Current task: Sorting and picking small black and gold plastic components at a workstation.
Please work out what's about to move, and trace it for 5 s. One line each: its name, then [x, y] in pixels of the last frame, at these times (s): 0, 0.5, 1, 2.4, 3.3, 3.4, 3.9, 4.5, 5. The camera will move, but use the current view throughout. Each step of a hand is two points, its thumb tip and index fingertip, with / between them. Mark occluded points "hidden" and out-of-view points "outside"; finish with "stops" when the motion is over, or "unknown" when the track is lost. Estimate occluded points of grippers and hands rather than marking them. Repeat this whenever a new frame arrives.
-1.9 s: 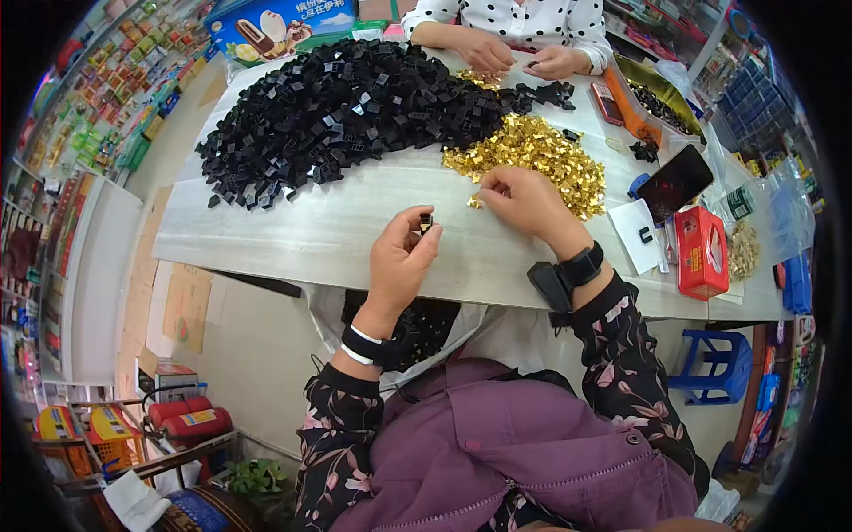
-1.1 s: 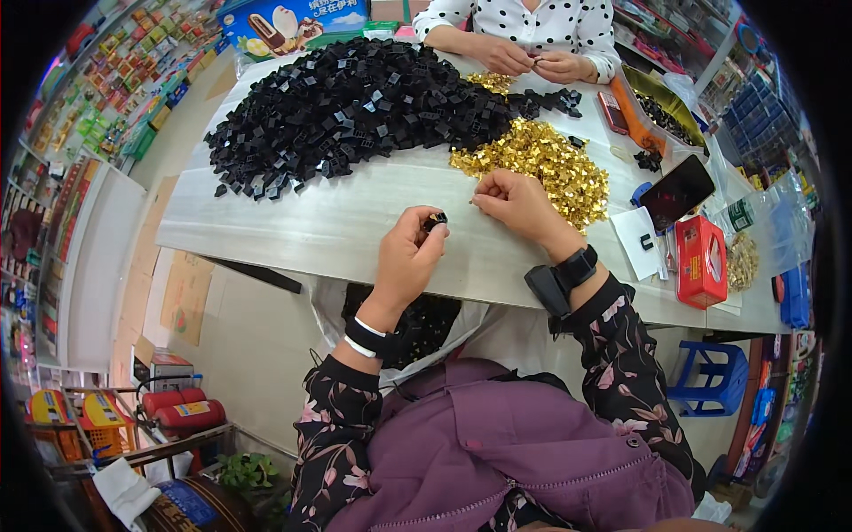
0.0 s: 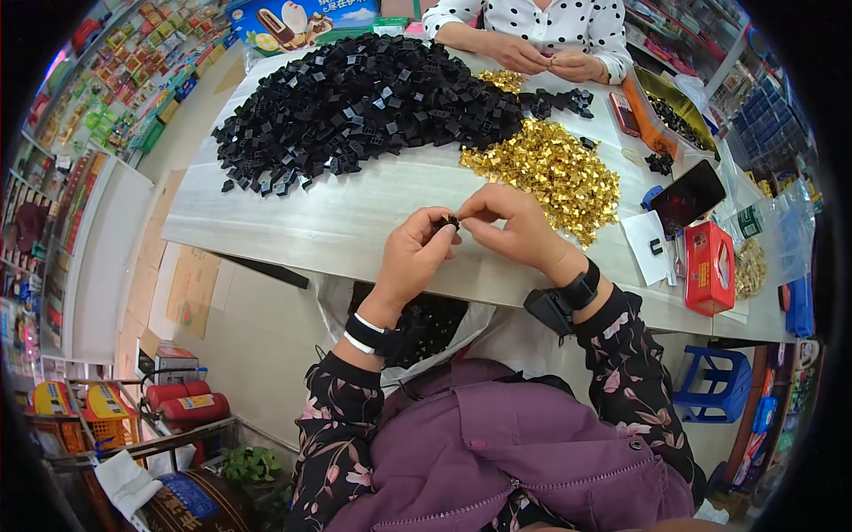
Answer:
small black plastic piece: hidden hidden hidden hidden [461, 207] [474, 211] [454, 220] [457, 224] [433, 204]
small gold clip: hidden hidden hidden hidden [477, 206] [489, 210] [467, 221] [466, 223] [443, 201]
left hand: [451, 228]/[456, 215] [452, 238]/[457, 219] [436, 225]/[449, 216] [369, 152]/[357, 144] [468, 214]/[471, 203] [475, 217]/[477, 206] [460, 229]/[461, 213] [459, 232]/[463, 216] [448, 211]/[447, 199]
right hand: [468, 221]/[469, 217] [467, 224]/[469, 230] [493, 181]/[490, 185] [489, 197]/[495, 197] [487, 201]/[484, 197] [493, 204]/[490, 201] [472, 215]/[468, 210] [469, 218]/[473, 227] [507, 179]/[506, 175]

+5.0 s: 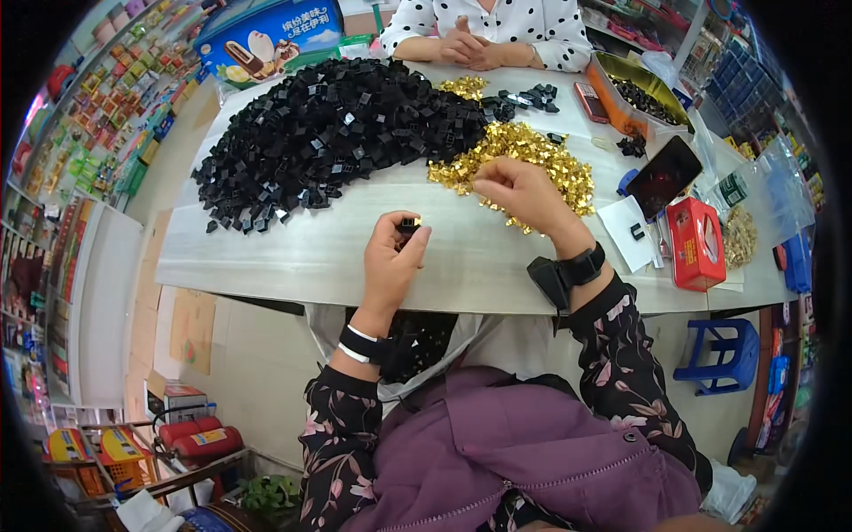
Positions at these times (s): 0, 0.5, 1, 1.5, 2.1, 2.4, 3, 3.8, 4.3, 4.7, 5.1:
small black plastic piece: [407, 225] [412, 231] [419, 228] [425, 231] [429, 229] [426, 231] [422, 233] hidden hidden hidden hidden
small black plastic piece: hidden hidden hidden hidden hidden hidden hidden [417, 149] [417, 229] [425, 235] [424, 237]
small gold clip: hidden hidden [455, 206] [455, 206] [442, 222] [437, 226] [432, 227] hidden hidden hidden hidden
left hand: [423, 230]/[420, 218] [427, 234]/[421, 217] [427, 234]/[428, 214] [434, 238]/[436, 221] [435, 237]/[436, 220] [435, 240]/[435, 222] [431, 238]/[433, 228] [412, 159]/[409, 139] [422, 239]/[420, 220] [427, 244]/[429, 225] [428, 244]/[430, 226]
right hand: [477, 190]/[477, 185] [466, 206]/[466, 199] [467, 209]/[469, 201] [464, 212]/[465, 203] [451, 210]/[449, 214] [446, 220]/[448, 228] [445, 226]/[448, 233] [454, 231]/[457, 225] [439, 230]/[438, 231] [441, 220]/[440, 225] [438, 227]/[442, 234]

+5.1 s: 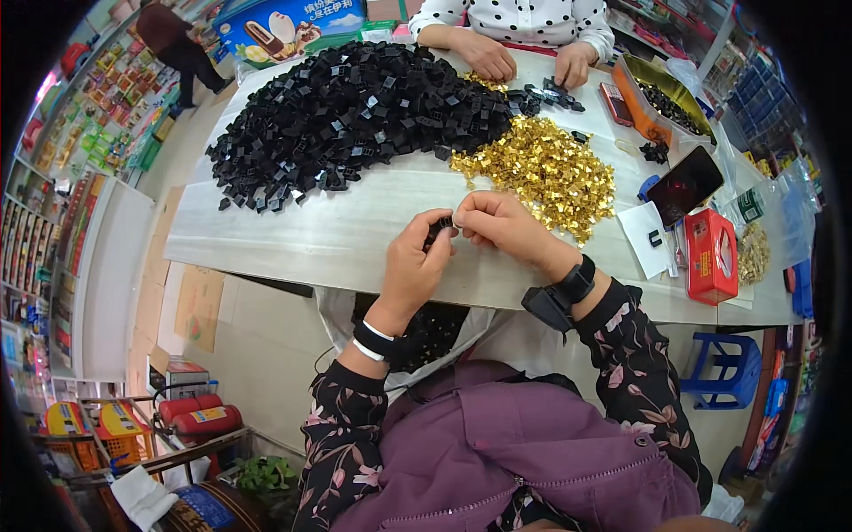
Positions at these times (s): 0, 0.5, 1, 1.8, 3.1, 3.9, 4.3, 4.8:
small black plastic piece: [442, 225] [445, 229] [423, 219] [441, 217] [401, 211] hidden hidden hidden
small black plastic piece: hidden hidden hidden hidden hidden [431, 157] [423, 220] [445, 223]
left hand: [446, 232]/[449, 214] [451, 236]/[451, 219] [444, 223]/[436, 211] [445, 224]/[445, 209] [409, 185]/[417, 184] [426, 171]/[424, 160] [427, 222]/[424, 211] [451, 232]/[451, 215]
right hand: [458, 216]/[460, 223] [460, 221]/[462, 227] [477, 192]/[476, 181] [475, 198]/[477, 193] [464, 208]/[467, 201] [467, 217]/[472, 210] [461, 219]/[462, 212] [466, 216]/[460, 212]

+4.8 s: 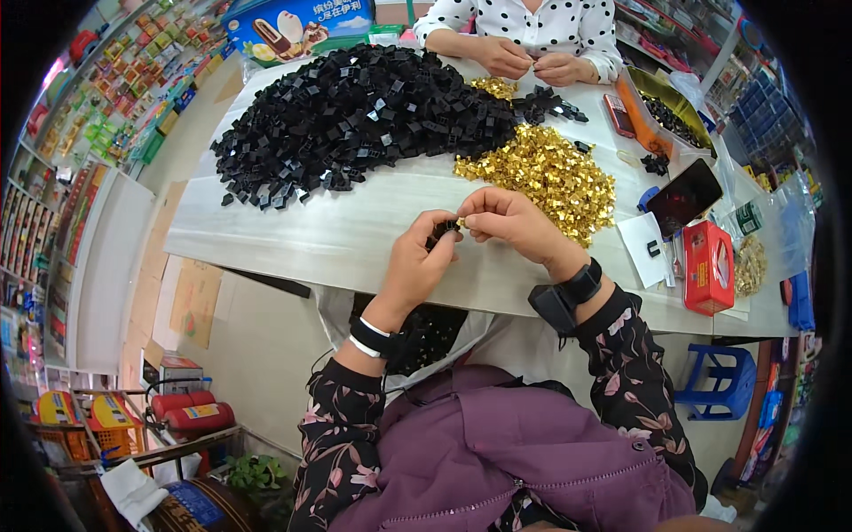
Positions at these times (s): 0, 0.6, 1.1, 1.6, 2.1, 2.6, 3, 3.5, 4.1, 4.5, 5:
small black plastic piece: [447, 227] [452, 235] [444, 225] [439, 221] [429, 223] [437, 219] [449, 222] [451, 228] [452, 229] [446, 227] [439, 316]
small gold clip: [461, 222] [461, 231] [454, 220] [448, 217] [438, 221] hidden hidden hidden hidden hidden hidden
small gold clip: hidden hidden hidden hidden hidden [482, 200] [474, 210] [462, 225] [461, 225] [455, 225] hidden
left hand: [452, 236]/[454, 220] [454, 240]/[456, 224] [450, 234]/[455, 218] [443, 228]/[447, 214] [447, 229]/[440, 213] [445, 228]/[443, 209] [449, 230]/[453, 213] [454, 236]/[460, 218] [455, 238]/[460, 220] [447, 235]/[454, 220] [432, 303]/[447, 302]
right hand: [468, 221]/[463, 217] [466, 232]/[472, 235] [473, 207]/[474, 213] [503, 200]/[503, 193] [491, 206]/[490, 198] [495, 203]/[497, 199] [476, 203]/[476, 207] [469, 221]/[465, 217] [470, 222]/[472, 227] [463, 218]/[463, 228] [485, 194]/[484, 191]

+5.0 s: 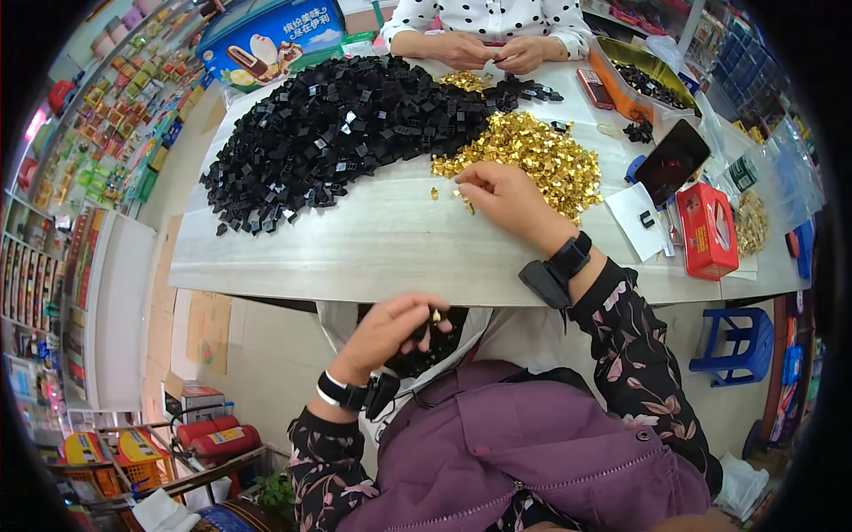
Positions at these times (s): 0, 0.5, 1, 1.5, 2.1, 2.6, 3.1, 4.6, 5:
small black plastic piece: hidden hidden hidden hidden [425, 212] [432, 231] [416, 220] [425, 224] [424, 224]
small gold clip: hidden hidden hidden hidden [434, 209] [440, 230] [424, 213] hidden hidden
left hand: [425, 304]/[441, 302] [433, 320]/[430, 302] [449, 157]/[448, 141] [441, 152]/[436, 136] [432, 221]/[435, 206] [435, 240]/[439, 223] [422, 225]/[421, 208] [424, 233]/[428, 215] [423, 234]/[425, 217]
right hand: [464, 189]/[464, 186] [458, 200]/[462, 197] [457, 208]/[458, 206] [459, 211]/[454, 203] [446, 204]/[444, 209] [443, 229]/[451, 231] [434, 194]/[443, 189] [431, 216]/[438, 223] [431, 216]/[439, 225]

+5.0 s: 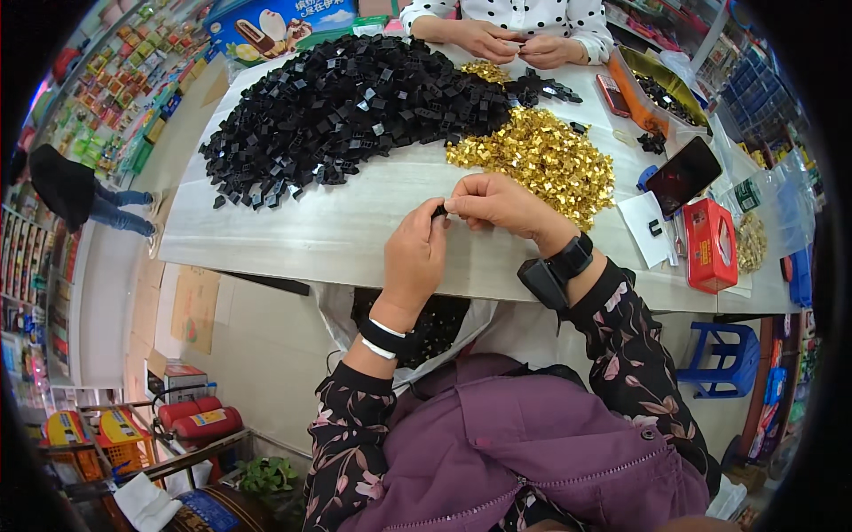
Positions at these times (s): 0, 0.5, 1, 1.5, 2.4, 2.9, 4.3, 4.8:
small black plastic piece: [439, 210] [432, 209] [434, 214] [436, 212] [388, 165] hidden hidden hidden
left hand: [438, 220]/[441, 203] [437, 219]/[442, 201] [446, 219]/[435, 196] [443, 222]/[441, 201] [394, 141]/[406, 144] [436, 144]/[440, 135] [447, 227]/[444, 207] [453, 228]/[453, 214]
right hand: [448, 202]/[455, 212] [445, 203]/[452, 215] [451, 199]/[444, 197] [450, 206]/[447, 204] [490, 177]/[490, 173] [487, 201]/[484, 194] [462, 210]/[455, 206] [463, 212]/[467, 214]

